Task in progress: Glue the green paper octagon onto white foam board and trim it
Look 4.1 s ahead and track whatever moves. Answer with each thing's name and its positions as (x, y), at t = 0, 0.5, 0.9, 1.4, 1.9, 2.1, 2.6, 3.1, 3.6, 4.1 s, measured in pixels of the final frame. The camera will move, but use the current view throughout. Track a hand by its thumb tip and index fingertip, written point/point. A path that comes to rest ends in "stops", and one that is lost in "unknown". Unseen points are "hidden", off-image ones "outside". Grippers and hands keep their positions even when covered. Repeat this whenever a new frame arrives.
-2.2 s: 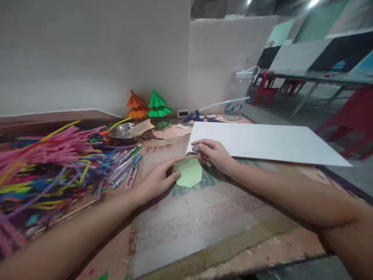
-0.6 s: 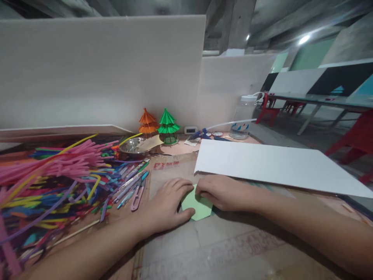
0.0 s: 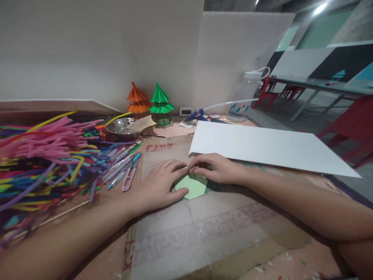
left hand: (186, 190)/(192, 171) (187, 190)/(193, 172) (186, 190)/(192, 172) (187, 190)/(192, 172) (181, 176)/(181, 176) (184, 183)/(184, 175) (186, 187)/(187, 184) (186, 187)/(187, 184) (185, 185)/(188, 185) (184, 185)/(186, 167)
right hand: (194, 170)/(188, 169) (200, 177)/(194, 182) (199, 179)/(195, 183) (202, 188)/(201, 190) (196, 159)/(192, 156) (197, 156)/(193, 153) (190, 169)/(187, 172) (191, 169)/(187, 171) (197, 156)/(191, 154) (196, 165)/(192, 164)

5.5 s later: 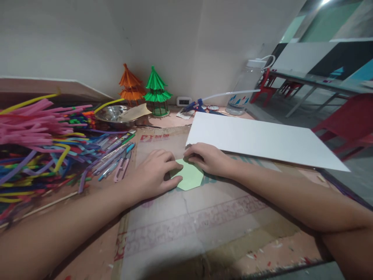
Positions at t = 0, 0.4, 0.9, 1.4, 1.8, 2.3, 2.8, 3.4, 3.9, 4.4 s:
green paper octagon: (188, 174) (188, 173) (188, 174) (185, 178) (184, 180) (184, 182) (186, 173) (183, 171) (187, 170) (189, 170)
left hand: (181, 177)/(181, 171) (181, 177)/(174, 178) (181, 178)/(179, 176) (179, 176)/(179, 164) (179, 180)/(176, 170) (178, 179)/(177, 170) (178, 179)/(180, 166) (188, 195)/(184, 165) (183, 180)/(186, 156) (191, 184)/(190, 154)
right hand: (189, 158)/(184, 159) (191, 153)/(187, 149) (190, 156)/(185, 157) (191, 152)/(190, 151) (186, 168)/(183, 170) (185, 170)/(182, 170) (188, 158)/(184, 156) (193, 166)/(192, 169) (199, 155)/(196, 158) (197, 140)/(195, 143)

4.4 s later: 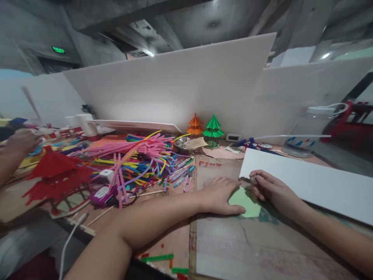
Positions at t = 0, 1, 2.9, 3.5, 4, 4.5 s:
green paper octagon: (245, 202) (228, 185) (239, 181) (222, 156) (221, 178) (212, 164)
white foam board: (312, 183) (312, 183) (350, 197) (313, 186) (273, 188) (269, 187)
left hand: (248, 216)/(245, 187) (232, 191)/(230, 182) (239, 165)/(235, 170) (225, 150)/(222, 150) (226, 173)/(222, 175) (217, 159)/(212, 161)
right hand: (255, 175)/(251, 178) (264, 176)/(252, 185) (268, 191)/(258, 172) (281, 219)/(256, 196) outside/(246, 242) (239, 175)/(233, 170)

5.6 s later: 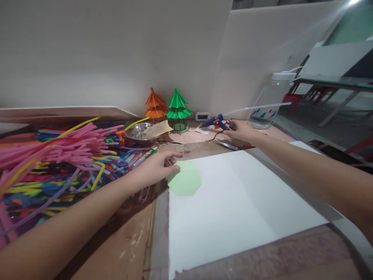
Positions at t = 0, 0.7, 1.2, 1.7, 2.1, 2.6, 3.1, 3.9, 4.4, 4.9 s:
green paper octagon: (185, 178) (191, 180) (191, 179) (197, 187) (199, 191) (198, 188) (198, 194) stops
blue hot glue gun: (216, 122) (217, 119) (235, 122) (251, 132) (300, 99) (269, 143) (228, 166) (225, 177) (221, 182) (221, 182)
left hand: (181, 167)/(184, 157) (181, 168)/(184, 165) (195, 197)/(187, 185) (195, 177)/(184, 185) (193, 176)/(184, 185) (190, 171)/(183, 183) (191, 176)/(183, 184) stops
right hand: (222, 132)/(226, 128) (220, 127)/(220, 125) (218, 132)/(219, 135) (238, 142)/(230, 146) (278, 121)/(259, 125) (263, 157)/(251, 165) (229, 176)/(238, 184) (229, 193)/(229, 182) (223, 198)/(226, 188) (223, 199)/(227, 188)

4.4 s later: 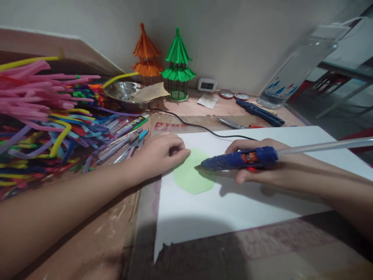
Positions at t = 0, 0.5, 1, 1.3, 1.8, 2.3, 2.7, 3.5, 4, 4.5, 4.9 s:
blue hot glue gun: (240, 160) (241, 160) (254, 148) (244, 157) (240, 158) (238, 152) (245, 145) (242, 164) (239, 160) (246, 162) (258, 169)
right hand: (227, 178)/(229, 167) (227, 180)/(231, 168) (239, 170)/(237, 158) (232, 177)/(233, 161) (226, 175)/(231, 160) (221, 165)/(232, 155) (229, 161)/(236, 151) (226, 183)/(231, 169) (225, 177)/(231, 166) (228, 180)/(234, 168) (242, 192)/(241, 178)

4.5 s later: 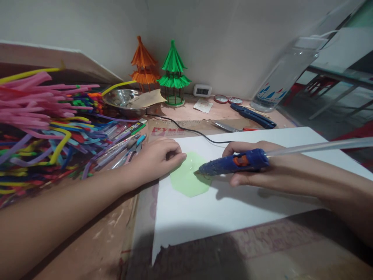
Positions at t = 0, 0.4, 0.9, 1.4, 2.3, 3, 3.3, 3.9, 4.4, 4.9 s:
green paper octagon: (191, 174) (191, 174) (192, 172) (192, 172) (191, 121) (178, 99) (178, 93) (189, 113) (200, 160) (202, 163)
white foam board: (254, 186) (254, 186) (254, 186) (254, 186) (254, 186) (254, 186) (254, 186) (254, 186) (265, 193) (263, 200)
blue hot glue gun: (236, 163) (246, 169) (235, 166) (241, 169) (217, 97) (219, 94) stops
red-handled scissors: (235, 128) (235, 128) (235, 128) (235, 128) (235, 128) (235, 128) (235, 128) (235, 128) (235, 128) (218, 124)
left hand: (186, 156)/(176, 163) (185, 156)/(175, 163) (185, 153)/(172, 161) (184, 153)/(171, 162) (156, 119)/(162, 122) (148, 107)/(145, 105) (144, 103)/(140, 100) (158, 119)/(159, 124) (176, 163)/(181, 166) (177, 163)/(183, 168)
right hand: (222, 181)/(228, 170) (235, 192)/(234, 179) (221, 183)/(227, 170) (234, 193)/(231, 178) (213, 103)/(214, 103) (205, 130)/(200, 135) (176, 149)/(174, 147) (225, 164)/(229, 166) (223, 155)/(217, 149) (214, 126)/(216, 122)

